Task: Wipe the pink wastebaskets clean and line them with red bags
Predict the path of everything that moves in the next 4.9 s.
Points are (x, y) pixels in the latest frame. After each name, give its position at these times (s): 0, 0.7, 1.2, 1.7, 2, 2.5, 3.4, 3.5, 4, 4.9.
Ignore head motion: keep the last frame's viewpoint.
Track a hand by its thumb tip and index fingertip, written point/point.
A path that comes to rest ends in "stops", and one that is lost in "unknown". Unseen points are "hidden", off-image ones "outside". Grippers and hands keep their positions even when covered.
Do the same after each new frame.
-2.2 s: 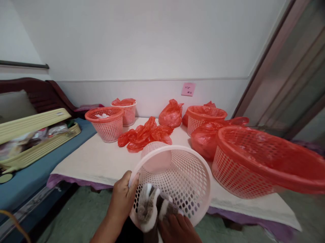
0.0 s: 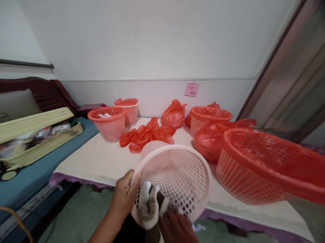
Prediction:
light pink perforated wastebasket: (169, 181) (166, 183) (171, 187) (168, 189) (163, 185) (159, 179) (168, 187) (167, 187) (164, 186) (167, 183)
brown and white striped cloth: hidden (145, 202) (148, 193) (151, 186) (149, 216) (146, 204) (150, 181) (150, 183) (149, 191) (145, 195)
left hand: (140, 175)/(137, 185) (136, 189)/(135, 200) (142, 190)/(140, 201) (138, 188)/(134, 199) (133, 177)/(129, 189) (135, 173)/(129, 185) (140, 186)/(135, 200) (139, 187)/(136, 199) (135, 181)/(130, 193) (136, 190)/(136, 200)

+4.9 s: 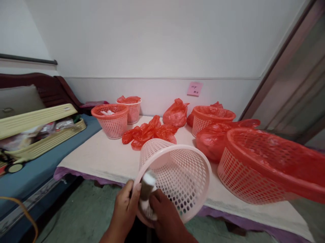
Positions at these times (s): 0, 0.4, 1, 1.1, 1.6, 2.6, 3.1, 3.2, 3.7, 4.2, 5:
light pink perforated wastebasket: (170, 179) (174, 185) (173, 184) (171, 183) (170, 177) (175, 185) (173, 183) (169, 175) (170, 173) (169, 181) (174, 188)
brown and white striped cloth: (148, 190) (156, 183) (156, 177) (153, 187) (155, 196) (158, 186) (155, 182) (152, 194) (151, 194) (147, 186) (171, 166)
left hand: (139, 184)/(139, 194) (145, 182)/(141, 194) (143, 180)/(139, 190) (140, 176)/(137, 186) (143, 165)/(136, 176) (149, 189)/(144, 199) (145, 175)/(139, 187) (140, 166)/(135, 177) (146, 167)/(139, 177) (136, 178)/(133, 190) (149, 179)/(144, 191)
right hand: (148, 209)/(143, 198) (162, 191)/(158, 188) (161, 188)/(156, 184) (161, 202)/(156, 200) (163, 219)/(157, 204) (158, 195)/(153, 187) (160, 195)/(155, 193) (161, 218)/(155, 211) (158, 220)/(150, 198) (155, 203)/(151, 198) (180, 171)/(177, 165)

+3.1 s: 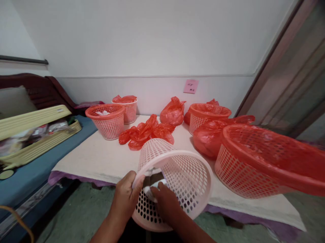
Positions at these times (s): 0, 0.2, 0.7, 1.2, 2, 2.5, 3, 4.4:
light pink perforated wastebasket: (170, 183) (166, 176) (167, 174) (166, 182) (171, 188) (168, 181) (166, 173) (166, 185)
brown and white striped cloth: (153, 182) (150, 195) (149, 195) (145, 187) (169, 165) (152, 207) (148, 196) hidden
left hand: (141, 177)/(136, 189) (136, 167)/(131, 179) (142, 168)/(135, 179) (132, 180)/(130, 192) (146, 180)/(140, 193) (139, 167)/(133, 179) (138, 173)/(134, 185) (134, 174)/(129, 187)
right hand: (158, 196)/(153, 193) (160, 219)/(153, 212) (156, 221)/(148, 200) (153, 204)/(148, 199) (178, 170)/(175, 165) (162, 227)/(155, 219) (154, 221)/(149, 201) unknown

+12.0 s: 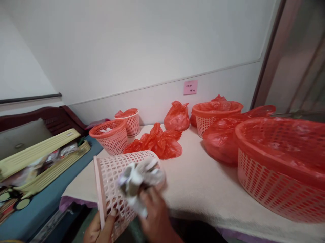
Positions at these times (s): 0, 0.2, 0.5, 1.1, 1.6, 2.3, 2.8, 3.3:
light pink perforated wastebasket: hidden (125, 184) (125, 193) (119, 193) (124, 186) (123, 183) (122, 185) (122, 186)
brown and white striped cloth: (141, 182) (133, 197) (165, 165) (145, 175) (135, 201) (151, 187) (156, 183) (155, 177)
right hand: (144, 204)/(138, 186) (135, 218)/(126, 206) (167, 178)/(164, 166) (154, 190)/(151, 177) (133, 240)/(130, 210) (144, 212)/(148, 191) (152, 201)/(151, 191) (154, 197)/(152, 179)

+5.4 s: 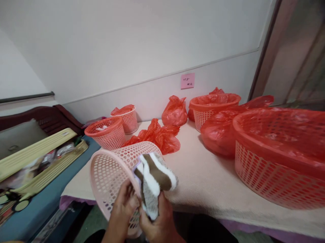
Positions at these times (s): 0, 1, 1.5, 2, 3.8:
light pink perforated wastebasket: (124, 181) (125, 178) (118, 186) (123, 179) (119, 180)
brown and white striped cloth: (154, 180) (129, 200) (132, 192) (146, 187) hidden
left hand: (140, 193)/(137, 178) (114, 194)/(113, 187) (105, 182)/(107, 177) (131, 186)/(134, 175) (116, 166)/(122, 162)
right hand: (144, 206)/(150, 187) (130, 227)/(124, 210) (136, 218)/(132, 206) (139, 214)/(146, 192) unknown

